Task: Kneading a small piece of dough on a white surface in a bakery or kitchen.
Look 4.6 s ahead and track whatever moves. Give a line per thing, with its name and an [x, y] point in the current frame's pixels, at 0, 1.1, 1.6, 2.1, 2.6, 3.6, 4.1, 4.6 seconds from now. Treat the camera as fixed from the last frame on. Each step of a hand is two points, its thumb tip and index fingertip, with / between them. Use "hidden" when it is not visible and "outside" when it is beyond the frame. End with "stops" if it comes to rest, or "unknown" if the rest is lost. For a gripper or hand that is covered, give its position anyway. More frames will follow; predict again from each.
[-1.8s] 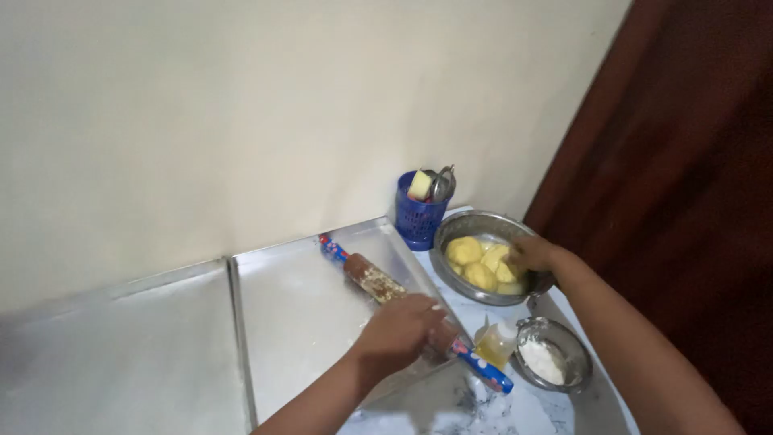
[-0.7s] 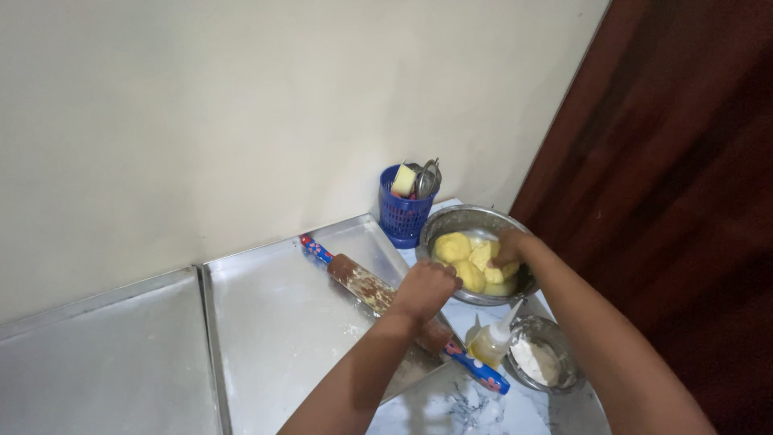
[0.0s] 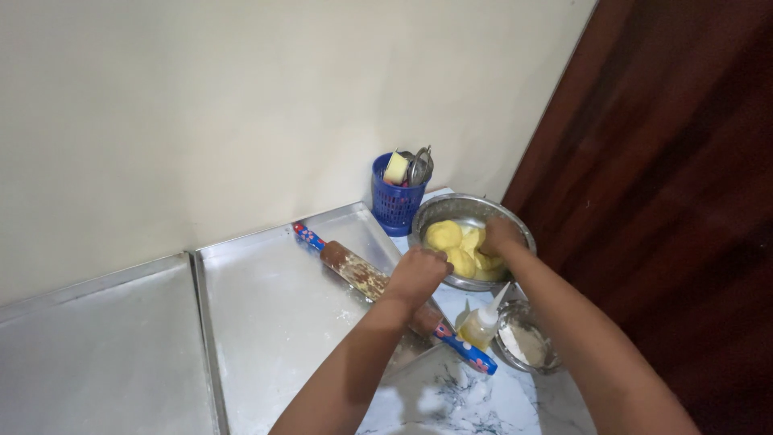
lump of yellow dough: [482, 250] [480, 240] [481, 236] [490, 226] [474, 235] [470, 240] [485, 217] [487, 219]
left hand: [438, 272]/[443, 274] [438, 281]/[444, 280] [437, 282]/[441, 281] [437, 282]/[440, 282] [437, 282]/[441, 282] [436, 284]/[441, 282] [435, 283]/[440, 283] [426, 303]/[437, 268]
right hand: [483, 252]/[490, 236] [495, 236]/[493, 221] [502, 228]/[501, 214] [509, 219]/[507, 202] [481, 247]/[476, 217] [476, 257]/[477, 236] [484, 225]/[493, 212] [491, 227]/[495, 211]

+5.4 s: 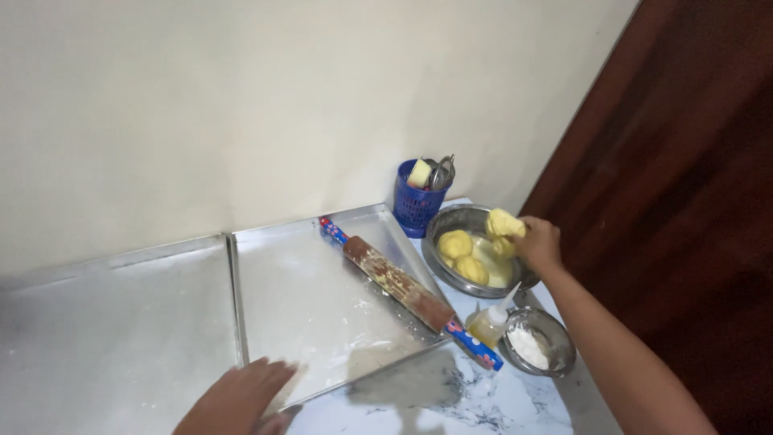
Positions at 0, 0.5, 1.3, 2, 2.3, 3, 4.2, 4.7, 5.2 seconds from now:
lump of yellow dough: [504, 230] [519, 219] [518, 235] [397, 286] [304, 421] outside outside stops
left hand: [290, 411]/[295, 362] [204, 426]/[213, 412] outside/[210, 422] outside/[166, 402] outside/[162, 409] outside/[167, 417] outside/[178, 425] stops
right hand: [509, 233]/[515, 220] [525, 225]/[528, 212] [519, 238]/[530, 229] [418, 292]/[410, 266] [328, 414]/[310, 394] outside outside/[278, 415] outside/[288, 426] outside/[292, 430]

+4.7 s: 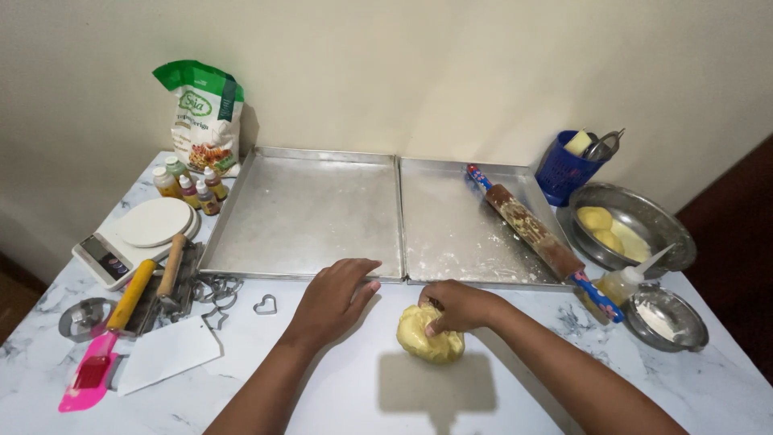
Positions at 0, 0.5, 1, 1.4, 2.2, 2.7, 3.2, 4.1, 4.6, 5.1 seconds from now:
lump of yellow dough: [429, 334] [428, 334] [431, 334] [421, 334] [414, 335] [410, 336] [408, 339] [425, 338] [423, 341] [404, 342]
right hand: [428, 338]/[425, 312] [431, 331]/[431, 313] [441, 327]/[429, 314] [445, 362]/[417, 329] [432, 333]/[426, 336] [419, 353]/[408, 322] [425, 353]/[402, 332] [422, 339]/[403, 329] [418, 334]/[407, 329] [411, 357]/[392, 334]

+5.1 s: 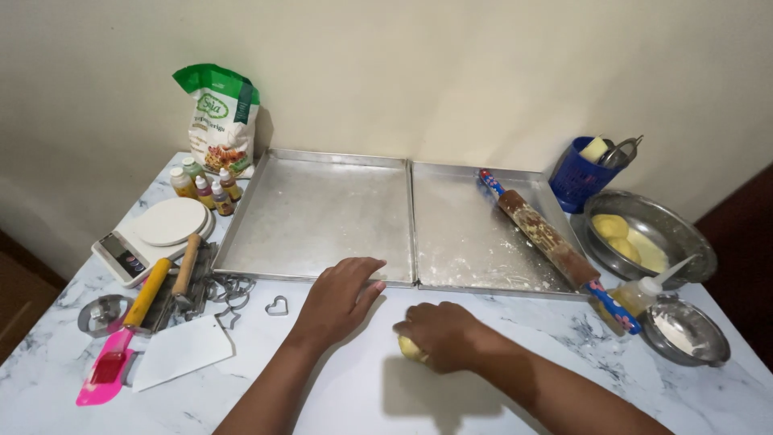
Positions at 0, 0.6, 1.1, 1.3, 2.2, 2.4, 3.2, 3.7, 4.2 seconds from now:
lump of yellow dough: [414, 347] [459, 321] [434, 337] [443, 339] [451, 335] [448, 335] [441, 329] [447, 333] [448, 333]
right hand: [421, 362]/[402, 338] [423, 360]/[416, 348] [452, 357]/[429, 346] [464, 364]/[444, 352] [453, 345]/[466, 334] [450, 344]/[464, 330] [448, 332]/[448, 307] [467, 339]/[463, 313] [623, 319]/[627, 307]

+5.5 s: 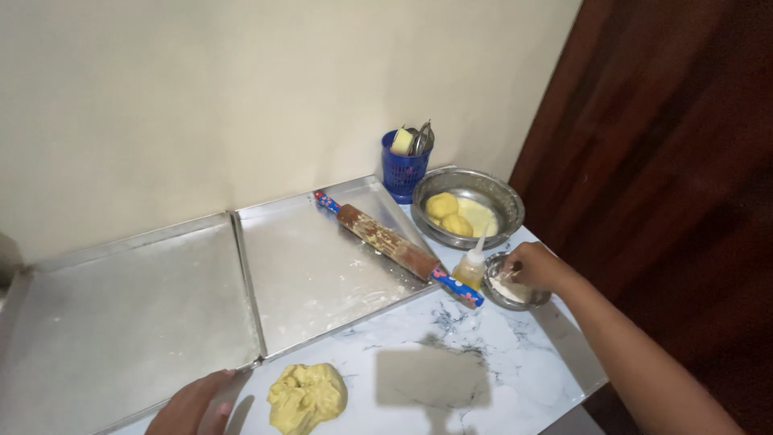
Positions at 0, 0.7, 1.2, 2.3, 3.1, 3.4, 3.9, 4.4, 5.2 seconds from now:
lump of yellow dough: [306, 398] [306, 398] [306, 398] [306, 398] [297, 416] [299, 419] [323, 392] [368, 384] [326, 410]
left hand: [225, 399]/[225, 371] [223, 409]/[222, 382] [207, 410]/[203, 381] [193, 401]/[197, 376] stops
right hand: [514, 280]/[506, 271] [513, 281]/[505, 271] [526, 272]/[521, 262] [291, 380]/[280, 370] outside/[269, 405] [313, 432]/[273, 412] [324, 410]/[300, 381] [386, 386]/[375, 368] [341, 426]/[315, 402]

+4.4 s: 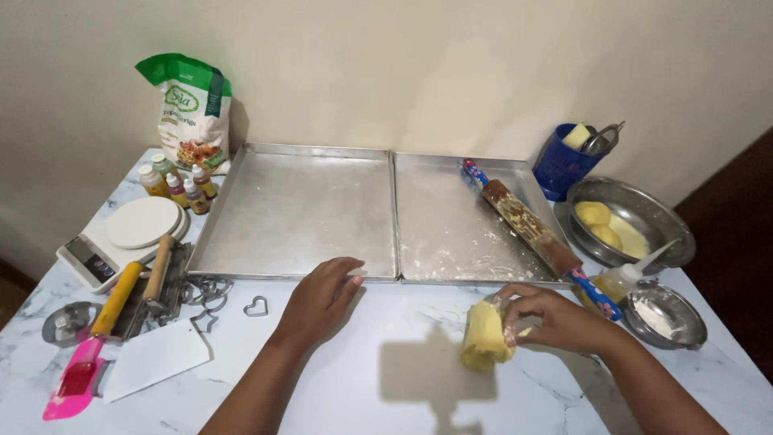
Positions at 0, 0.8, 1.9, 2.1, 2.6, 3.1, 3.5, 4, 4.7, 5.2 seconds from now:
lump of yellow dough: [486, 336] [445, 339] [417, 328] [426, 327] [435, 332] [432, 335] [429, 335] [436, 348] [446, 333] [416, 313]
right hand: [507, 343]/[499, 324] [459, 355]/[439, 328] [433, 332]/[419, 323] [450, 323]/[417, 316] [455, 329]/[423, 312] [453, 339]/[426, 313] [448, 334]/[423, 316] [407, 338]/[393, 321] [444, 343]/[411, 317] [423, 315]/[401, 298]

